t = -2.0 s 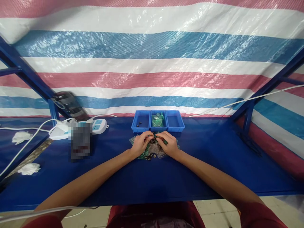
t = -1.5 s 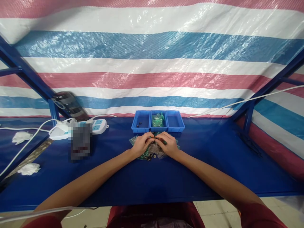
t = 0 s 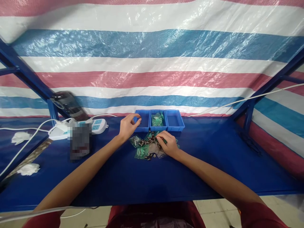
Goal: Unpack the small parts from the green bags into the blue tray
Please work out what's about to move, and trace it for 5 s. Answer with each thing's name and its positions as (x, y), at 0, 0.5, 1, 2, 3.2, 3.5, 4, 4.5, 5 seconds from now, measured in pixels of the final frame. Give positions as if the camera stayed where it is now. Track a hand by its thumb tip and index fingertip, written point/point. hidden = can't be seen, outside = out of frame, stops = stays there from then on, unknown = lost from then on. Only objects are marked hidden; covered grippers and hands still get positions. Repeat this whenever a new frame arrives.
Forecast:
left hand: (140, 119)/(140, 118) (141, 120)/(141, 117) (138, 144)/(139, 140) (136, 144)/(138, 140) (154, 132)/(156, 131) (155, 133)/(158, 130) (136, 139)/(139, 140) (153, 140)/(152, 140) (155, 138)/(153, 137)
right hand: (158, 138)/(156, 139) (158, 138)/(156, 139) (158, 138)/(156, 139) (158, 138)/(155, 139) (159, 137)/(157, 135) (159, 137)/(160, 140) (160, 136)/(163, 141) (163, 135)/(163, 139) (162, 136)/(161, 138)

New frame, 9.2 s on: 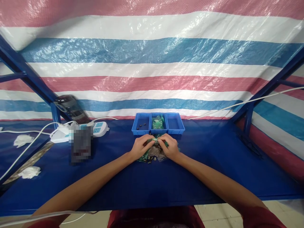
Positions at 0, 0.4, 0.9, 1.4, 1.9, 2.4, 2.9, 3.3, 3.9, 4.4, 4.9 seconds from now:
left hand: (154, 142)/(155, 140) (154, 141)/(155, 139) (155, 143)/(155, 139) (154, 142)/(155, 141) (154, 141)/(154, 141) (153, 141)/(155, 140) (154, 141)/(155, 139) (152, 140)/(154, 139) (154, 142)/(154, 141) (154, 142)/(152, 145) (154, 143)/(154, 140)

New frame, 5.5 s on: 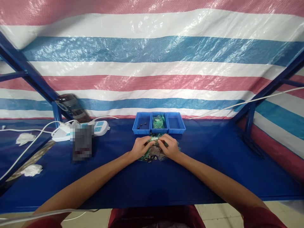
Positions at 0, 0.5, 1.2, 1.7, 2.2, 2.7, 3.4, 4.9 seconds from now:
small green plastic bag: (154, 139) (156, 139) (155, 139) (155, 138) (162, 119) (160, 119) stops
left hand: (155, 142)/(154, 143) (155, 142)/(154, 140) (156, 142)/(152, 145) (154, 140)/(150, 145) (150, 136)/(151, 130) (150, 136)/(152, 134) stops
right hand: (159, 141)/(158, 143) (160, 141)/(159, 142) (160, 141)/(157, 140) (159, 141)/(158, 141) (165, 120)/(164, 120) (161, 125)/(160, 126) (154, 141)/(154, 136) (157, 146)/(157, 142)

